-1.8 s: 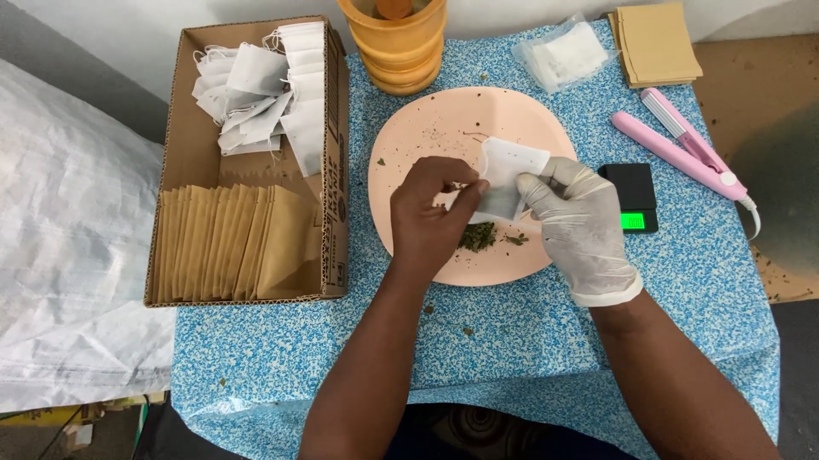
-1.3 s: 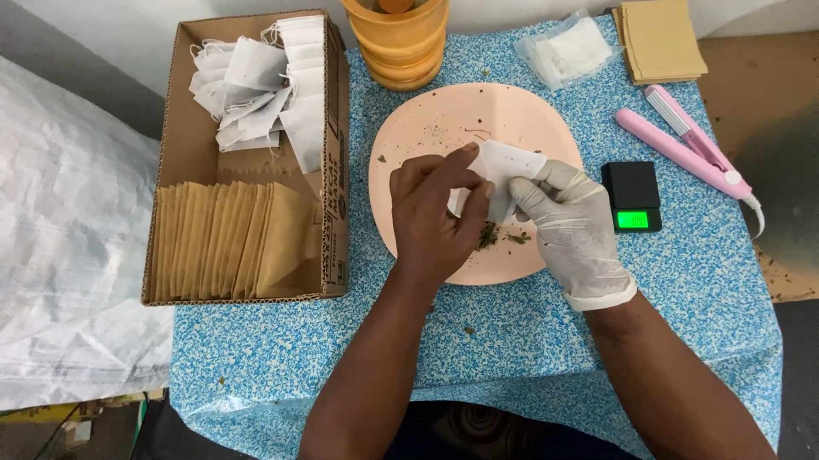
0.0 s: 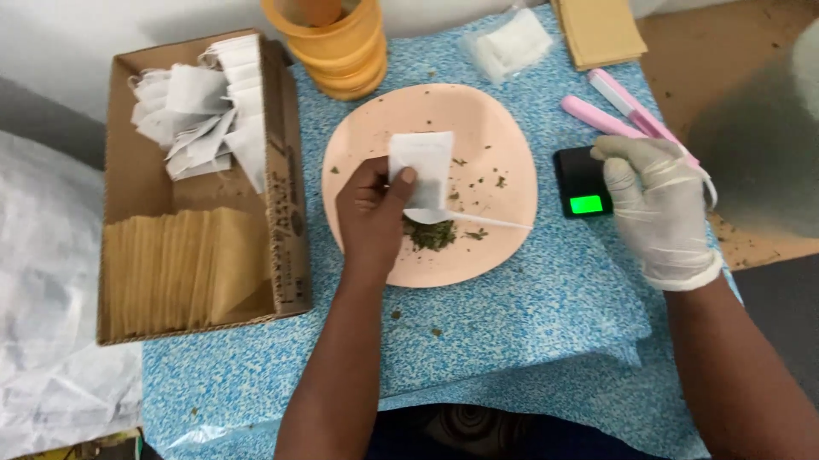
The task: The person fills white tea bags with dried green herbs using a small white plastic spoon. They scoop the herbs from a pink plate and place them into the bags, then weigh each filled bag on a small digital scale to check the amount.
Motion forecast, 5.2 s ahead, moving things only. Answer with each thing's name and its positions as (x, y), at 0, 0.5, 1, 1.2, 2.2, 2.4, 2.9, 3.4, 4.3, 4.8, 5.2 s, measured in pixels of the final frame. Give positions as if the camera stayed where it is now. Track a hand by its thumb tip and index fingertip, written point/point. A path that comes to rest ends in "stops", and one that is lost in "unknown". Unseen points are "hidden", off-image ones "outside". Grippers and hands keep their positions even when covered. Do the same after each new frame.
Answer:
white tea bag with herbs: (422, 170) (418, 168) (419, 168) (417, 167) (413, 167) (414, 167) (418, 168) (419, 169) (470, 194) (506, 213) (509, 212)
left hand: (409, 172)/(407, 165) (408, 171)/(404, 164) (408, 170)/(407, 165) (405, 170)/(404, 164) (408, 173)/(399, 161) (408, 172)/(401, 162) (410, 174)/(403, 165) (412, 173)/(405, 164) (459, 195)/(453, 189) (492, 217)/(487, 199) (502, 224)/(491, 205)
right hand: (604, 158)/(595, 147) (613, 168)/(600, 143) (606, 166)/(596, 142) (604, 165)/(596, 142) (607, 168)/(597, 143) (627, 164)/(616, 134) (662, 155)/(644, 127) (639, 169)/(618, 155) (610, 178)/(600, 158) (527, 238)/(523, 194) (524, 232)/(524, 202)

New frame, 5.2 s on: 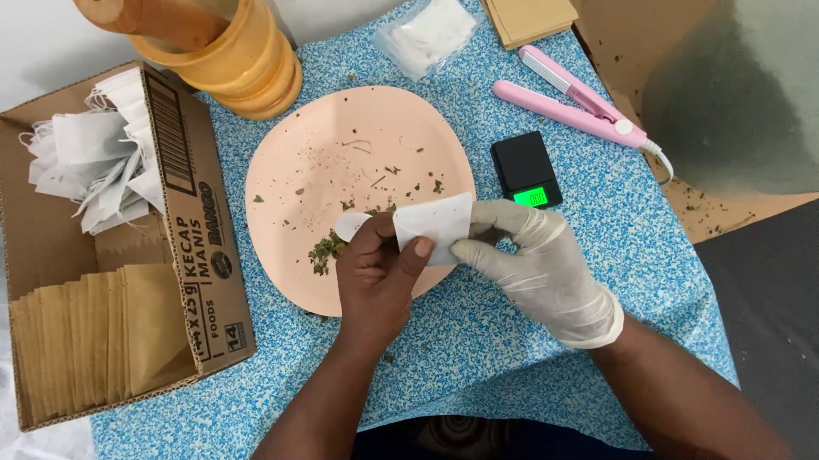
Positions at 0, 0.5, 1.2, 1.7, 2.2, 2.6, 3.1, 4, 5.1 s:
white tea bag with herbs: (435, 229) (530, 135) (519, 149) (517, 155) (517, 155) (517, 155) (517, 155) (514, 154) (437, 202)
left hand: (425, 245)/(414, 224) (388, 226)/(353, 187) (391, 226)/(353, 184) (388, 226)/(350, 184) (387, 225)/(348, 183) (386, 225)/(348, 184) (386, 226)/(349, 184) (385, 227)/(350, 185) (361, 232)/(365, 191)
right hand: (452, 249)/(449, 216) (542, 163)/(555, 122) (540, 161)/(540, 123) (571, 119)/(570, 98) (574, 118)/(574, 97) (573, 116)/(572, 98) (575, 117)/(572, 100) (522, 159)/(539, 116) (446, 231)/(466, 155)

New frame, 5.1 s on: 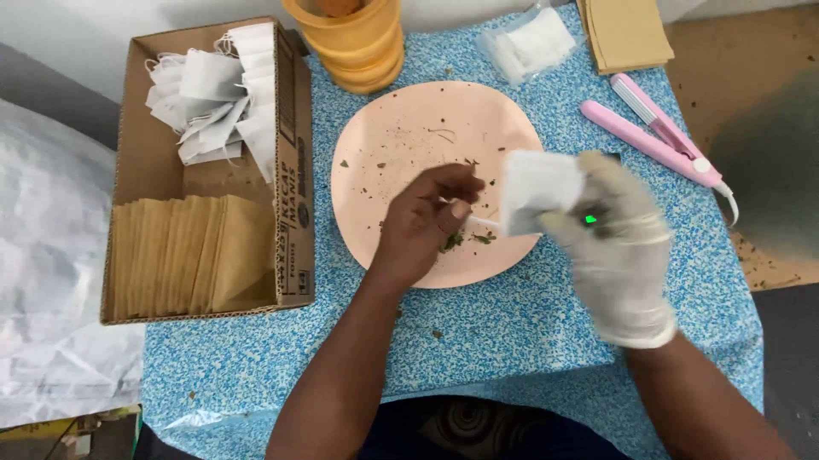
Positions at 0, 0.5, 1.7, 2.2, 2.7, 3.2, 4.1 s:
white tea bag with herbs: (540, 192) (428, 172) (435, 165) (434, 174) (441, 167) (448, 161) (450, 159)
small white plastic spoon: (480, 221) (480, 221) (501, 146) (493, 158) (499, 155) (504, 151) (508, 152)
left hand: (465, 204)/(469, 171) (420, 174)/(423, 177) (410, 179)/(407, 179) (420, 184)/(420, 149) (428, 194)/(402, 144) (418, 180)/(402, 137) (417, 180)/(415, 150)
right hand: (540, 220)/(578, 155) (467, 199)/(493, 140) (520, 146)/(526, 142) (515, 154)/(540, 170) (517, 156)/(517, 149) (513, 149)/(538, 162) (512, 161)/(508, 155)

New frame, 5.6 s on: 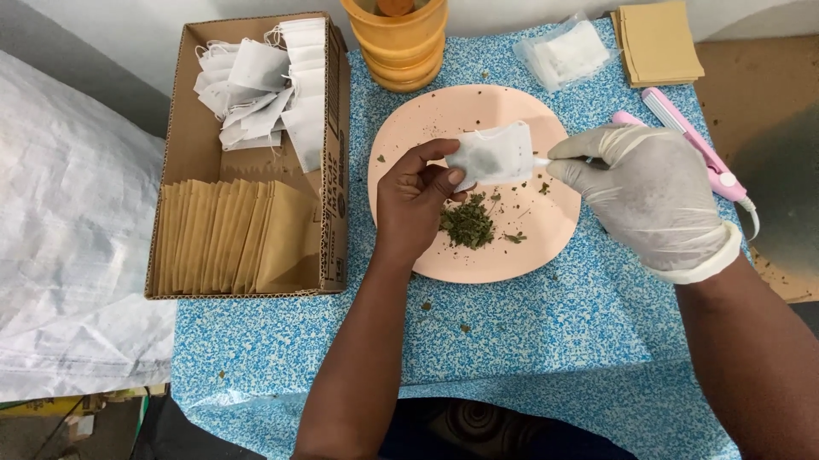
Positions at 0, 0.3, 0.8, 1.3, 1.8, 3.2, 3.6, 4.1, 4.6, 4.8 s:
white tea bag with herbs: (490, 156) (489, 155) (482, 153) (471, 139) (449, 127) (488, 154) (491, 149) (495, 148) (492, 154) (489, 155)
small white plastic spoon: (539, 161) (539, 160) (549, 154) (570, 141) (532, 189) (502, 188) stops
left hand: (459, 173)/(454, 147) (457, 171)/(454, 146) (450, 169)/(445, 144) (441, 164)/(430, 139) (447, 165)/(421, 121) (430, 160)/(442, 140) (468, 172)/(477, 160) (466, 165)/(444, 142) (467, 166)/(457, 154) (477, 171)/(467, 160)
right hand: (556, 163)/(549, 163) (564, 163)/(552, 171) (575, 161)/(571, 149) (588, 153)/(589, 140) (549, 192)/(546, 186) (500, 165)/(502, 165) (497, 166)/(498, 164) (503, 163)/(505, 170) (500, 168)/(502, 168) (491, 169)/(493, 167)

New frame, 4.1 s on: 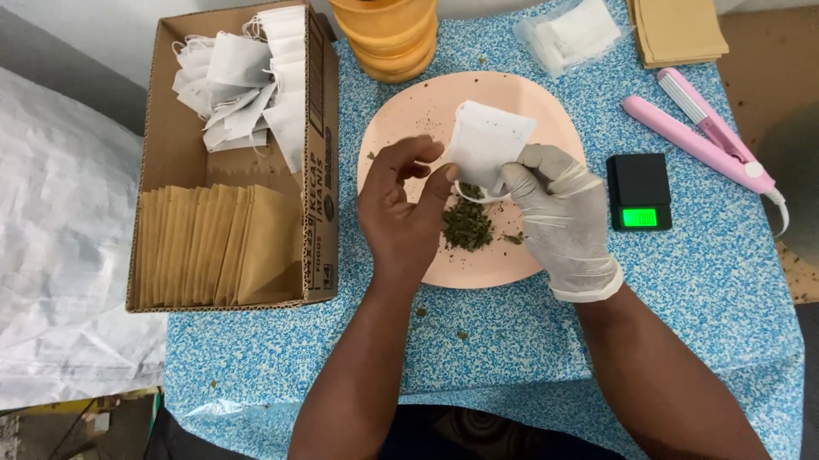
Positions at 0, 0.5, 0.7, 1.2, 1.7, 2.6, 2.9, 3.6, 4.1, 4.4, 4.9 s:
white tea bag with herbs: (488, 144) (483, 152) (479, 154) (487, 151) (479, 160) (450, 150) (449, 152) (452, 152) stops
left hand: (453, 166)/(427, 142) (454, 167)/(441, 155) (465, 173)/(452, 161) (452, 178)/(429, 150) (458, 171)/(446, 143) (440, 160)/(433, 150) stops
right hand: (497, 161)/(499, 168) (494, 166)/(496, 166) (483, 168)/(486, 165) (491, 168)/(491, 167) (487, 170)/(487, 171) (708, 168)/(695, 150) (702, 182)/(691, 154) (673, 183)/(666, 157) (673, 184)/(668, 155) (673, 184)/(669, 155) (710, 195)/(691, 185)

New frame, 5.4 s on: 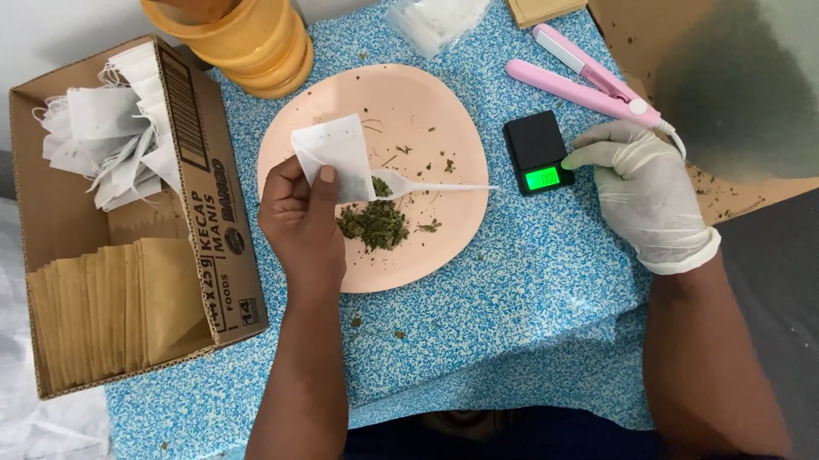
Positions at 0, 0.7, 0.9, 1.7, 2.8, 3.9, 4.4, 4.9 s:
white tea bag with herbs: (334, 158) (336, 160) (338, 160) (438, 193) (536, 125) (537, 132) stops
left hand: (327, 172)/(314, 156) (328, 173)/(315, 156) (331, 175)/(318, 157) (427, 205)/(421, 184) (403, 199)/(385, 165) stops
right hand: (602, 164)/(562, 166) (597, 170)/(561, 167) (598, 163)/(562, 163) (457, 222)/(459, 187) (557, 140)/(562, 126) (589, 113)/(583, 99) stops

